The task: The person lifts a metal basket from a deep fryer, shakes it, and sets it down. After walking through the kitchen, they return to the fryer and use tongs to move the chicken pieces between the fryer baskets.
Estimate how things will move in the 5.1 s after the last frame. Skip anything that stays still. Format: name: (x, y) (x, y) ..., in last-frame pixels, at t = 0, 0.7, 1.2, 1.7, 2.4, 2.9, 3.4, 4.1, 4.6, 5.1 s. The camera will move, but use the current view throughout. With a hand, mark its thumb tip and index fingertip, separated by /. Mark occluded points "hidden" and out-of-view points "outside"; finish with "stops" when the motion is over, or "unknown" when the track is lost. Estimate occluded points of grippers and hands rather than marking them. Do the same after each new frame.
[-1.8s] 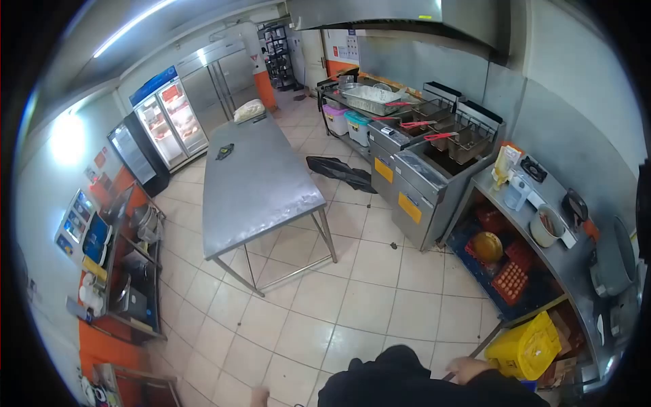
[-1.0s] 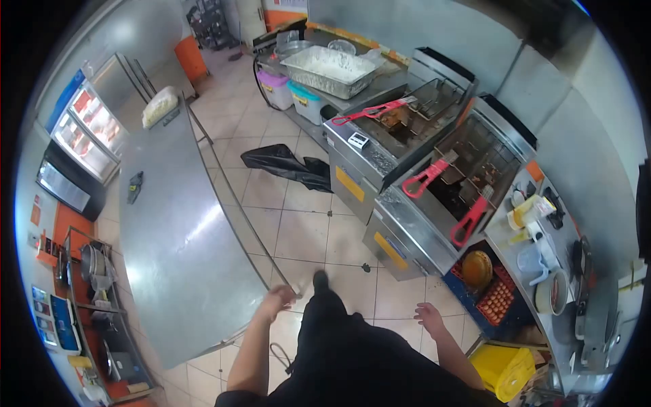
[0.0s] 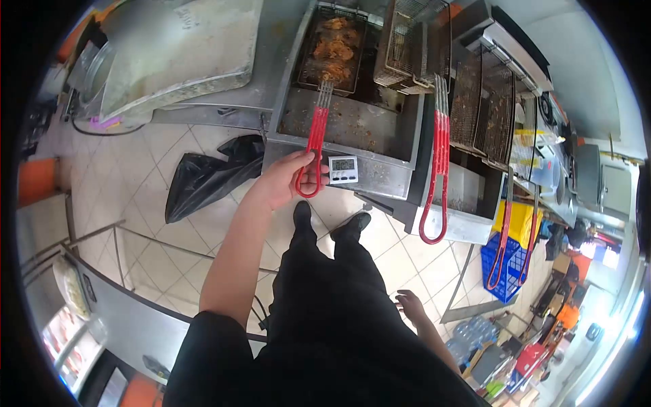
red-handled wire fryer basket with chicken: (332, 59) (347, 59) (346, 61) (348, 61) (349, 54) (339, 51) (344, 52) (350, 51) (350, 52) (358, 52)
left hand: (310, 152)/(320, 159) (326, 146)/(327, 155) (327, 148)/(326, 156) (326, 142)/(321, 155) (317, 163)/(307, 160) (322, 220)/(308, 184) (317, 216)/(307, 180) (321, 216)/(304, 178) (320, 217)/(312, 184) (327, 140)/(328, 149)
right hand: (399, 298)/(398, 294) (387, 312)/(386, 308) (387, 309)/(386, 304) (383, 310)/(382, 306) (383, 304)/(383, 299) (386, 296)/(385, 293) (383, 294)/(381, 290) (383, 295)/(383, 291) (383, 291)/(382, 287) (382, 297)/(381, 295)

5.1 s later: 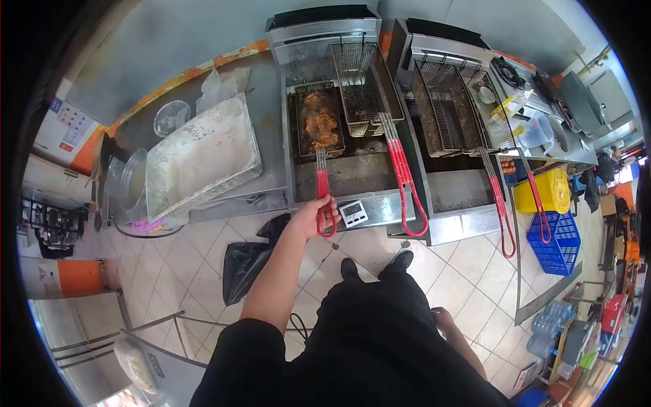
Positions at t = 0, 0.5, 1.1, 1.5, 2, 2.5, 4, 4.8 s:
red-handled wire fryer basket with chicken: (319, 125) (315, 121) (309, 139) (307, 131) (308, 136) (311, 134) (318, 141) (308, 139)
left hand: (328, 196)/(331, 202) (319, 197)/(322, 210) (324, 245)/(332, 258) (328, 237)/(333, 250) (330, 236)/(336, 249) (333, 229)/(339, 242) (337, 240)/(345, 255) (333, 237)/(340, 251)
right hand: (430, 312)/(430, 311) (430, 316)/(430, 315) (434, 298)/(433, 296) (432, 305)/(431, 303) (431, 295)/(431, 293) (434, 292)/(433, 292) (442, 292)/(440, 294) (438, 296)/(438, 296)

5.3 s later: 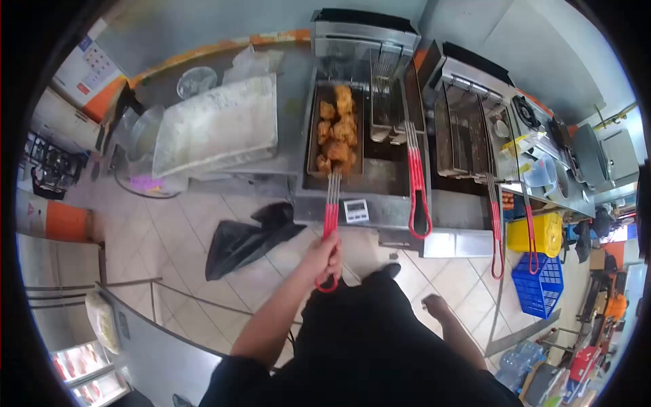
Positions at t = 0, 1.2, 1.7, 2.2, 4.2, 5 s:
red-handled wire fryer basket with chicken: (336, 135) (334, 131) (337, 127) (337, 117) (327, 134) hidden
left hand: (340, 230)/(343, 247) (341, 225)/(347, 243) (339, 200)/(342, 217) (341, 167)/(341, 180) (299, 326)/(298, 321) (517, 264)/(515, 261)
right hand: (424, 302)/(423, 303) (424, 311)/(423, 313) (423, 302)/(421, 304) (422, 324)/(419, 325) (477, 323)/(478, 316) (487, 383)/(482, 383)

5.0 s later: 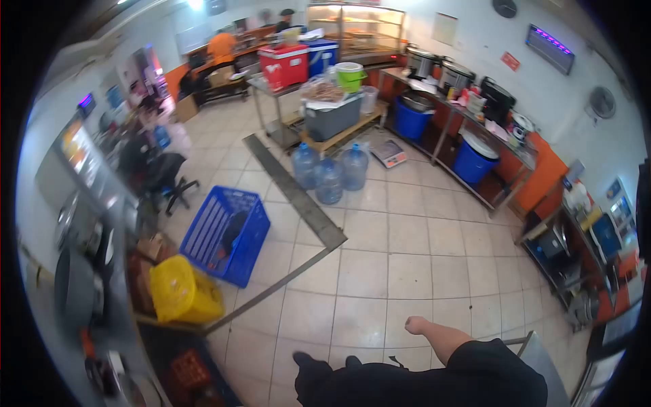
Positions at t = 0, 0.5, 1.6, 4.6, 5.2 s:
metal tongs with red grips: hidden hidden hidden (247, 70) (181, 113)
left hand: outside (205, 254)/(205, 257) (209, 179)/(209, 184) (234, 94)/(235, 96) (241, 99)/(243, 100)
right hand: (402, 331)/(404, 331) (348, 298)/(353, 302) (268, 122)/(270, 124) (243, 63)/(243, 63) (184, 112)/(184, 113)

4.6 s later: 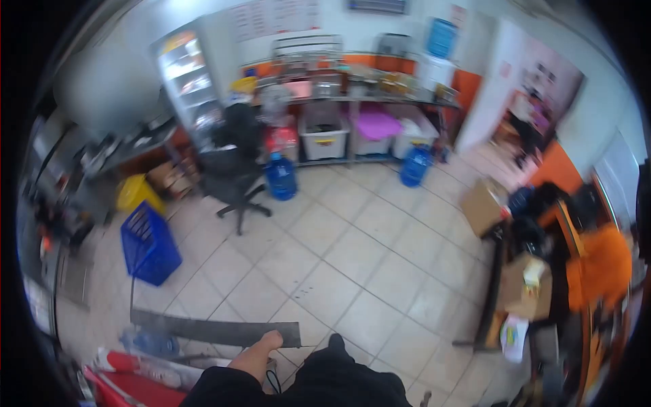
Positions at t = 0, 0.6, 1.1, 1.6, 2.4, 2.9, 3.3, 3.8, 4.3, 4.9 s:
metal tongs with red grips: (425, 399) (321, 195) (161, 201) (174, 212) (110, 252) (103, 239) (91, 226) (88, 218) (80, 217) (72, 217)
left hand: (280, 339)/(280, 340) (249, 345)/(252, 348) (236, 325)/(240, 328) (137, 295)/(141, 299) (101, 324)/(103, 326) (97, 305)/(99, 307) (84, 270)/(86, 272) (70, 267)/(72, 268) (58, 219)/(60, 220) (66, 197)/(67, 197)
right hand: (473, 389)/(472, 390) (318, 201)/(322, 203) (167, 200)/(174, 199) (179, 209)/(183, 207) (110, 252)/(115, 251) (102, 238)/(106, 237) (91, 226)/(94, 226) (87, 220)/(88, 221) (81, 221)/(82, 220) (69, 219)/(69, 221)

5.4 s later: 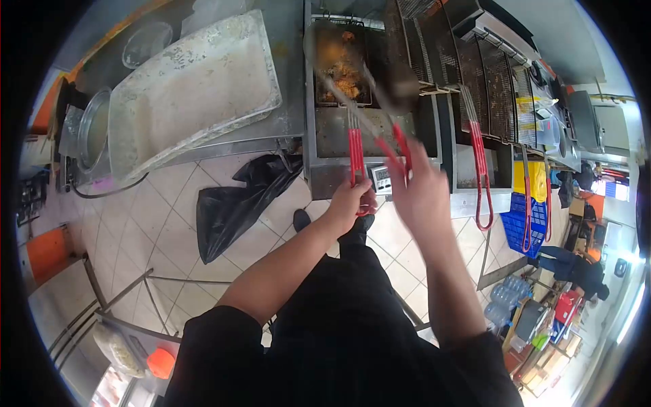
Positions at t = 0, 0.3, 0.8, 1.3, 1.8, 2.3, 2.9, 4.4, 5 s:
metal tongs with red grips: (371, 114) (348, 98) (354, 75) (357, 70) (348, 81) (359, 75) (337, 75) (386, 129) (396, 147)
left hand: (369, 181)/(369, 184) (350, 210)/(358, 214) (245, 251)/(257, 249) (253, 249)/(263, 249) unknown
right hand: (396, 166)/(408, 150) (372, 103)/(375, 103) (372, 76)/(384, 72) (375, 67)/(386, 63) (369, 82)/(373, 80) (378, 77)/(386, 73) (354, 81)/(365, 80) (394, 161)/(399, 162) (409, 178)/(411, 173)

